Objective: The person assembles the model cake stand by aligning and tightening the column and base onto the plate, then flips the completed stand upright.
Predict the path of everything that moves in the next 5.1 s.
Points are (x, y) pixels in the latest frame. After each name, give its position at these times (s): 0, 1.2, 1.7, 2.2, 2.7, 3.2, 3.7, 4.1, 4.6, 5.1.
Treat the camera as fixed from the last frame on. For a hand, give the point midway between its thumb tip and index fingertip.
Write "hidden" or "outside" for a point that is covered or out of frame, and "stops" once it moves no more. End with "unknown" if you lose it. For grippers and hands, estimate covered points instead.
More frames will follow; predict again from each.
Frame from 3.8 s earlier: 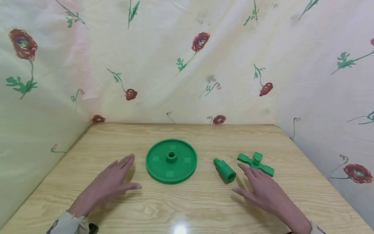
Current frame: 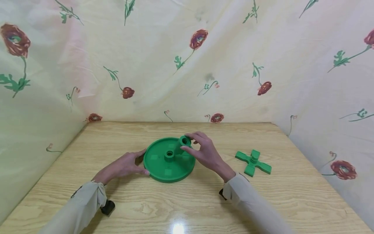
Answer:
green cylindrical column: (182, 146) (169, 147) stops
right hand: (189, 142) (174, 142) stops

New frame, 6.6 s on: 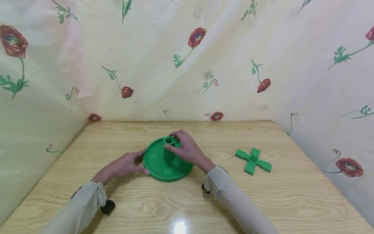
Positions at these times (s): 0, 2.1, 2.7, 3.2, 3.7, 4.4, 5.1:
right hand: (173, 141) (173, 141) (173, 141) (173, 141) (173, 141) (213, 143) (255, 152)

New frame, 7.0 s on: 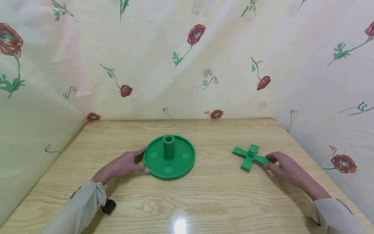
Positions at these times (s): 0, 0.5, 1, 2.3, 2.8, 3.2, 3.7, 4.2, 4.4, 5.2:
green cross-shaped base: (251, 157) (243, 154) (227, 146) (184, 139) (174, 138) (170, 134) stops
right hand: (271, 163) (263, 157) (249, 150) (206, 141) (197, 138) (193, 135) (191, 135) (187, 137) (186, 139) (185, 143)

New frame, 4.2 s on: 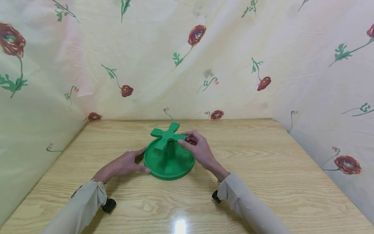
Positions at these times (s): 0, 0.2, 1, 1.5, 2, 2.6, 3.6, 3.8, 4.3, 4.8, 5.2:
right hand: (187, 138) (186, 139) (185, 143) (183, 149) (189, 133) (189, 141) (185, 146) (187, 141) (185, 147) stops

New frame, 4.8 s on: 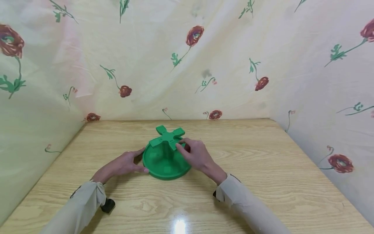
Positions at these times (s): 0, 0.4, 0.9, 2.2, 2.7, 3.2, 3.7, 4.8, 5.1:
green round plate: (168, 158) (168, 158) (168, 158) (168, 158) (169, 158) (169, 158) (169, 158) (169, 157) (168, 148)
green cylindrical column: (167, 149) (167, 149) (167, 149) (167, 149) (167, 149) (167, 149) (167, 149) (168, 146) (167, 134)
green cross-shaped base: (167, 136) (167, 137) (167, 137) (167, 136) (167, 137) (168, 136) (168, 136) (169, 133) (170, 121)
left hand: (153, 158) (153, 158) (153, 158) (154, 158) (154, 159) (154, 158) (153, 157) (154, 157) (149, 144)
right hand: (183, 146) (184, 145) (184, 144) (183, 149) (183, 150) (196, 146) (198, 157) (196, 156) (195, 150)

